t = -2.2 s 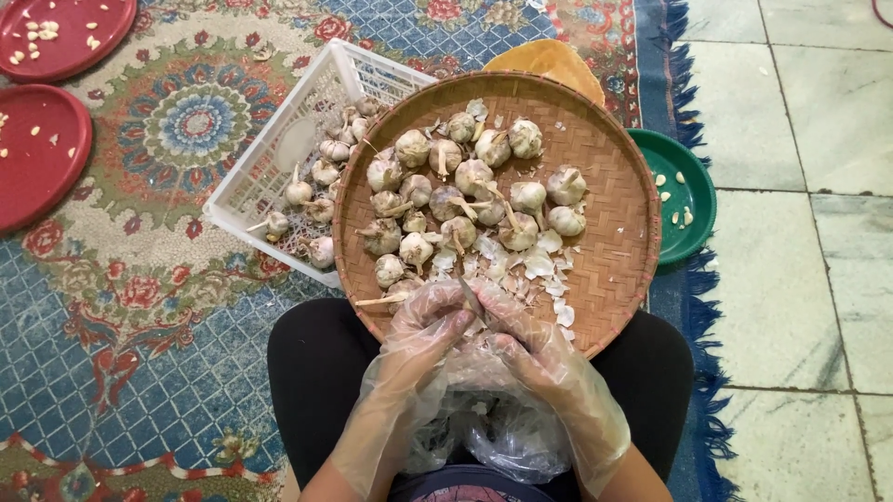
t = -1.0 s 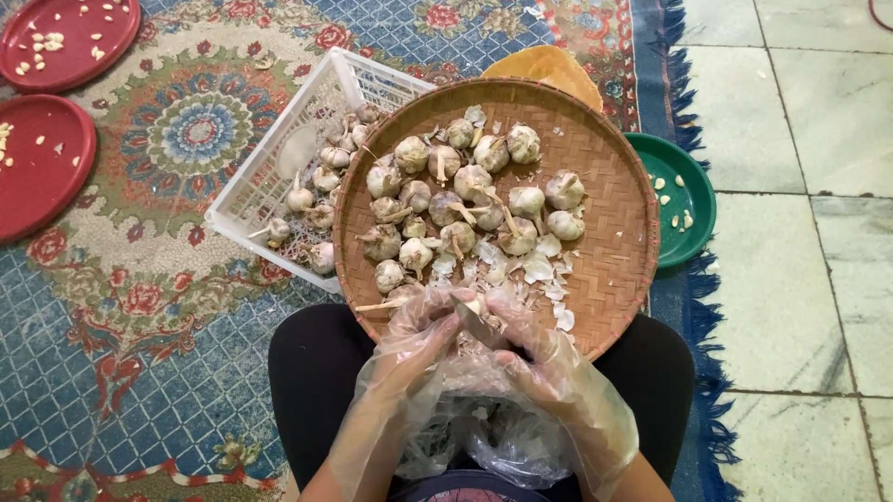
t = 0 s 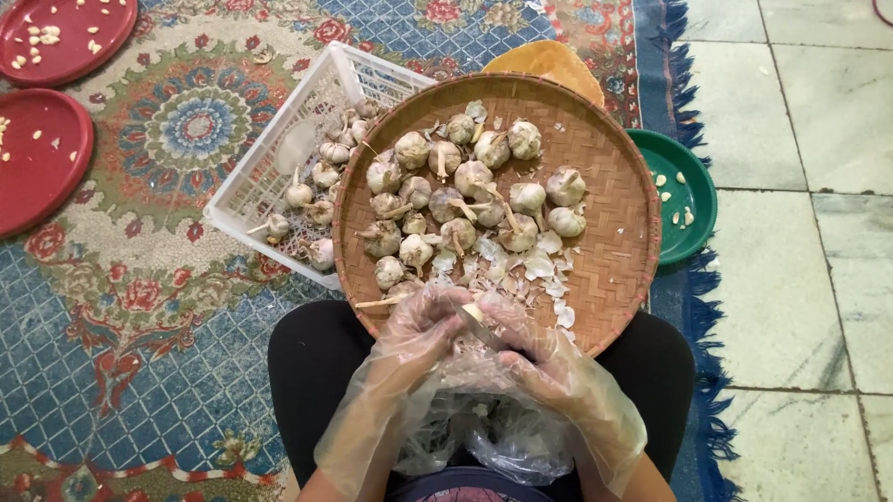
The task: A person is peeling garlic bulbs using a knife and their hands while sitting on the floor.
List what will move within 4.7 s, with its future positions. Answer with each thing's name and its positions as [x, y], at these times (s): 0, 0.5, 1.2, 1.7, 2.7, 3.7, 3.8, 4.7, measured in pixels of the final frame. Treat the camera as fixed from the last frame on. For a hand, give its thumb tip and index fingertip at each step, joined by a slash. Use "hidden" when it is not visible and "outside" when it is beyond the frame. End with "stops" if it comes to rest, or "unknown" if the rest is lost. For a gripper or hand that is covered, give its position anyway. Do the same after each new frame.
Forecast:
small kitchen knife: [483, 332] [484, 317] [486, 315] [487, 314] [692, 55] hidden hidden hidden
garlic clove: [472, 312] [470, 322] [465, 317] [471, 313] [636, 86] hidden hidden hidden
left hand: [465, 327]/[467, 298] [468, 337]/[471, 315] [464, 339]/[457, 313] [469, 335]/[476, 296] [462, 340]/[455, 344] [420, 323]/[420, 315] [409, 322]/[409, 315] [403, 319]/[405, 314]
right hand: [498, 363]/[475, 322] [511, 355]/[491, 322] [529, 331]/[519, 311] [499, 349]/[474, 297] [658, 73]/[643, 75] [511, 310]/[492, 296] [505, 340]/[500, 341] [562, 300]/[540, 276]

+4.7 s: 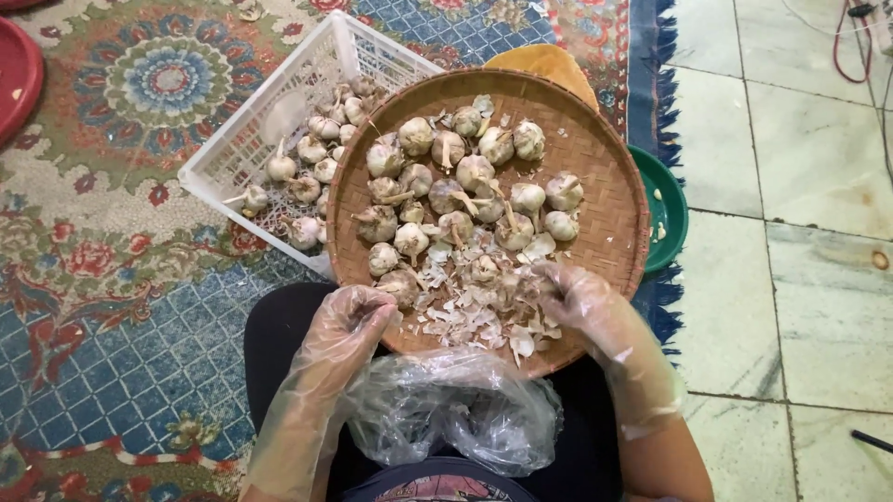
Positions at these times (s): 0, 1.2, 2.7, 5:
small kitchen knife: hidden [533, 287] [533, 279] [546, 265]
garlic clove: hidden [509, 313] [473, 275] [505, 304]
left hand: [394, 310]/[396, 305] [511, 332]/[524, 299] [465, 276]/[466, 260] [513, 317]/[511, 295]
right hand: [552, 302]/[531, 276] [510, 324]/[503, 296] [523, 324]/[520, 301] [545, 308]/[525, 289]

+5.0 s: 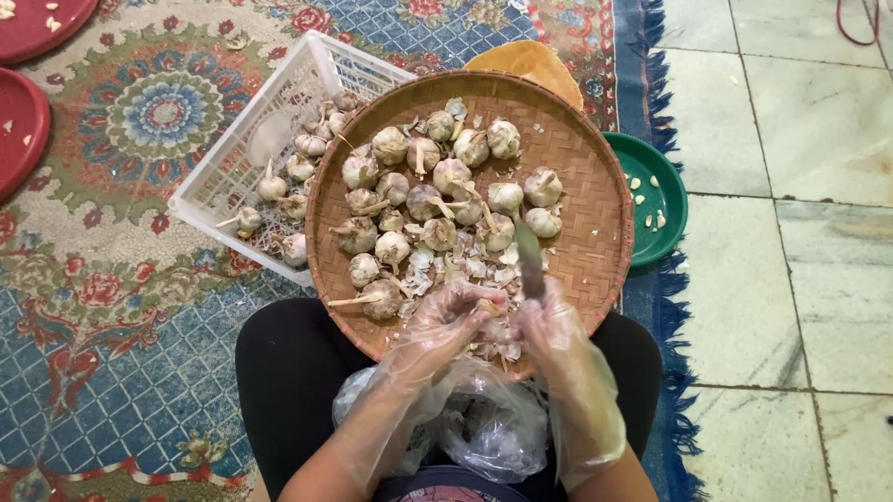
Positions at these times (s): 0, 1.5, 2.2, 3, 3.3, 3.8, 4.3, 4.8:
small kitchen knife: [530, 265] [508, 282] [501, 290] [486, 294] [482, 295] [482, 299] [493, 291] [482, 300]
garlic clove: [487, 307] [481, 313] [474, 306] [472, 302] [472, 300] [463, 305] [471, 315] [467, 309]
left hand: [494, 320]/[493, 298] [487, 330]/[485, 313] [469, 321]/[474, 289] [477, 321]/[478, 281] [471, 317]/[473, 288] [470, 325]/[468, 300] [473, 329]/[475, 304] [471, 323]/[467, 299]
right hand: [531, 308]/[512, 290] [493, 351]/[493, 297] [495, 330]/[499, 317] [480, 330]/[477, 292] [474, 331]/[478, 302] [478, 346]/[480, 294] [483, 336]/[479, 287] [484, 342]/[475, 293]

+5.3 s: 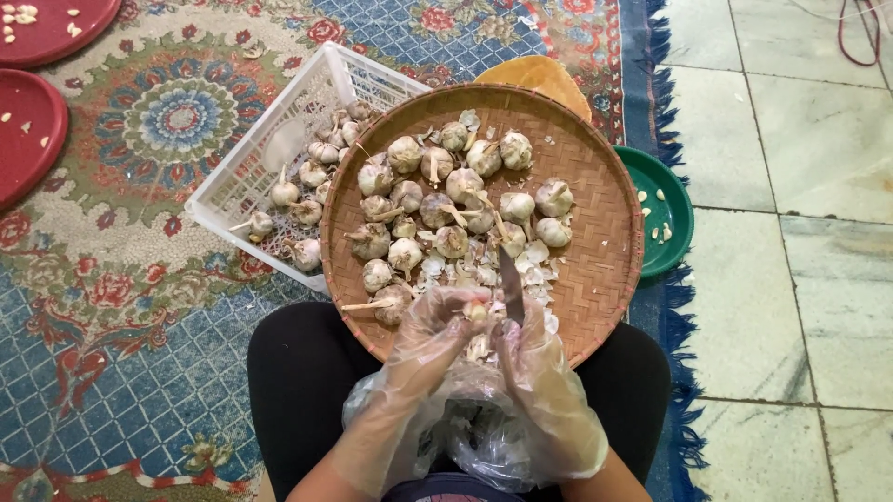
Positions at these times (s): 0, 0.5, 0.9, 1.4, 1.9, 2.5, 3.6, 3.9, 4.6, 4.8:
small kitchen knife: [511, 289] [537, 275] [508, 304] [507, 304] [533, 284] [506, 295] [494, 304] [495, 310] [513, 288] [518, 283]
garlic clove: [476, 312] [448, 295] [481, 314] [487, 322] [478, 315] [482, 319] [478, 313] [480, 316] [474, 318] [465, 307]
left hand: [484, 328]/[478, 302] [452, 309]/[444, 285] [486, 331]/[487, 298] [496, 334]/[499, 312] [484, 326]/[490, 314] [494, 339]/[490, 308] [486, 330]/[484, 305] [487, 331]/[484, 307] [473, 329]/[477, 308] [461, 322]/[463, 298]
right hand: [495, 327]/[496, 287] [520, 313]/[518, 303] [501, 339]/[496, 281] [486, 334]/[493, 315] [517, 326]/[528, 267] [497, 330]/[499, 286] [492, 338]/[489, 298] [490, 342]/[496, 300] [500, 345]/[501, 294] [508, 328]/[504, 307]

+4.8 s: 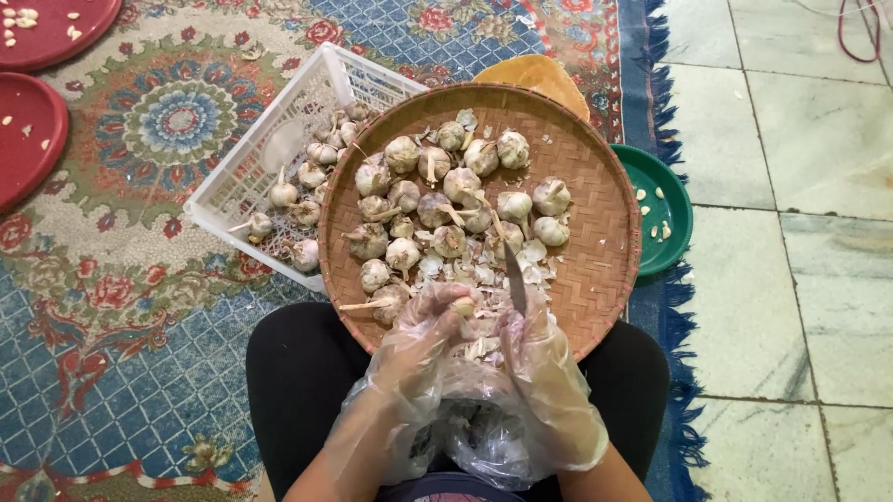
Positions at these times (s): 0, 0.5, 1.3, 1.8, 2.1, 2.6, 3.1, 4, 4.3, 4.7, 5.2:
small kitchen knife: [515, 280] [491, 306] [498, 296] [508, 287] [506, 290] [531, 278] [511, 304] [514, 291] [531, 280] [496, 302] [487, 310]
garlic clove: [462, 305] [471, 316] [480, 314] [480, 310] [484, 326] [487, 335] [465, 308] [478, 320] [469, 309] [467, 309] [477, 319]
left hand: [458, 320]/[460, 296] [481, 333]/[475, 304] [489, 327]/[486, 304] [476, 323]/[478, 301] [476, 322]/[475, 316] [452, 347]/[483, 331] [462, 318]/[464, 295] [472, 323]/[473, 301] [465, 310]/[462, 301] [465, 316]/[455, 300] [471, 328]/[471, 312]
right hand: [505, 326]/[502, 305] [491, 351]/[492, 306] [476, 332]/[490, 277] [493, 333]/[490, 305] [489, 335]/[488, 292] [490, 341]/[522, 279] [507, 322]/[500, 269] [506, 333]/[505, 282] [521, 317]/[523, 286] [497, 336]/[494, 291] [490, 355]/[486, 310]

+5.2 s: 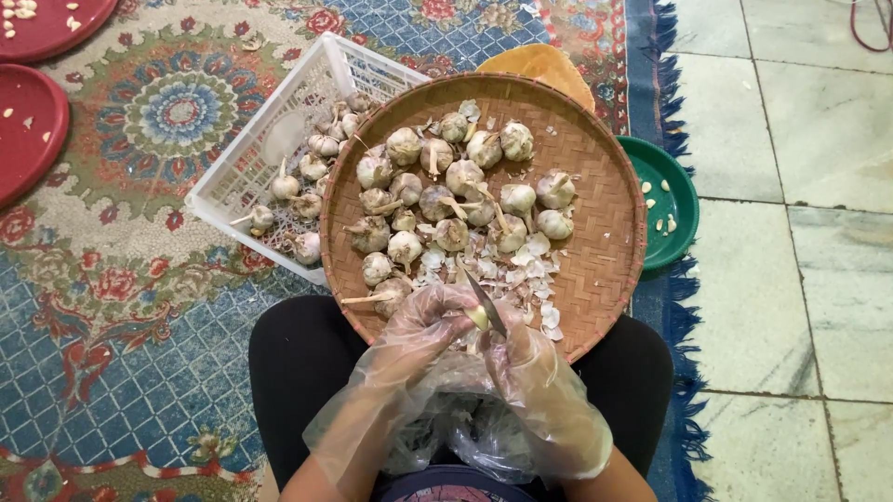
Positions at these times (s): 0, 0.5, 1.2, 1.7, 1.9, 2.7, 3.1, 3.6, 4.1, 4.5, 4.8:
small kitchen knife: [488, 307] [488, 307] [488, 301] [510, 287] [494, 300] [500, 292] [524, 286] [529, 281] [629, 177] [641, 33] [571, 180]
garlic clove: [479, 317] [479, 316] [478, 315] [477, 310] [471, 305] [485, 311] [484, 313] [492, 308] [587, 191] hidden hidden
left hand: [472, 325]/[472, 310] [473, 326]/[473, 311] [471, 332]/[476, 313] [471, 323]/[478, 293] [465, 315]/[459, 297] [482, 326]/[466, 310] [477, 331]/[470, 310] [484, 327]/[480, 310] [464, 324]/[463, 316] [465, 331]/[465, 320] [459, 316]/[463, 311]
right hand: [491, 352]/[487, 307] [493, 351]/[490, 324] [493, 348]/[490, 307] [503, 326]/[503, 311] [496, 335]/[493, 292] [492, 335]/[491, 296] [511, 324]/[500, 307] [498, 313]/[498, 298] [579, 192]/[582, 196] [614, 49]/[615, 44] [570, 215]/[562, 193]

